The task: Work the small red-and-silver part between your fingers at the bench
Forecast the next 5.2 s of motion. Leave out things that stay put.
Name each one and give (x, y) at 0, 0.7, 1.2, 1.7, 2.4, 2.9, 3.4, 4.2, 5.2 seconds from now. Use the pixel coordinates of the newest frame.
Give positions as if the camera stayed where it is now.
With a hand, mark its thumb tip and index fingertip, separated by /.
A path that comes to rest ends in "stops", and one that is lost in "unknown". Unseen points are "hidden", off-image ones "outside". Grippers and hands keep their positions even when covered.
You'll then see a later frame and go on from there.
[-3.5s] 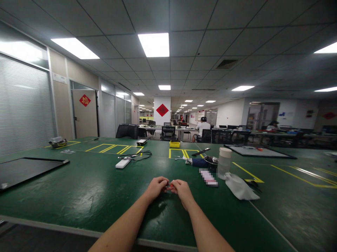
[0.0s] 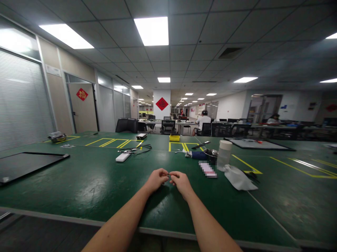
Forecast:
small red-and-silver part: (170, 177) (169, 177) (169, 178) (169, 163) (170, 170) (169, 173) (169, 172) (169, 170) (169, 169)
left hand: (168, 179)/(169, 176) (168, 179)/(169, 177) (170, 179)/(169, 178) (169, 162)/(169, 162) (170, 169)/(170, 169) (169, 175)/(170, 170) (170, 173)/(171, 170) (169, 172)/(171, 170) (170, 169)/(170, 168)
right hand: (172, 177)/(169, 175) (171, 179)/(170, 175) (171, 180)/(170, 179) (170, 163)/(168, 164) (171, 171)/(172, 171) (169, 178)/(167, 174) (172, 177)/(169, 172) (171, 175)/(169, 170) (171, 173)/(168, 167)

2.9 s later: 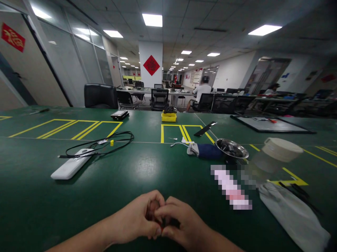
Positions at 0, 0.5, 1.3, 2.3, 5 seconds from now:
small red-and-silver part: (162, 223) (163, 218) (162, 213) (162, 210) hidden
left hand: (161, 236)/(164, 213) (164, 230)/(167, 215) (162, 222)/(165, 213) (163, 215)/(164, 207) unknown
right hand: (162, 237)/(158, 224) (167, 229)/(163, 218) (166, 226)/(161, 213) (167, 222)/(160, 204) (165, 218)/(163, 225)

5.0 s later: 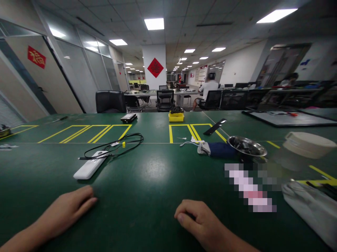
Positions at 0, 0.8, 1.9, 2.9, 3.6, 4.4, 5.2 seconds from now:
small red-and-silver part: hidden (175, 204) (182, 206) (185, 200) (182, 200) stops
right hand: (180, 216)/(178, 224) (187, 217)/(182, 200) (187, 203)/(186, 199) (187, 196)/(184, 192) (186, 198)/(183, 198) (186, 198)/(183, 199) (185, 199)/(182, 201)

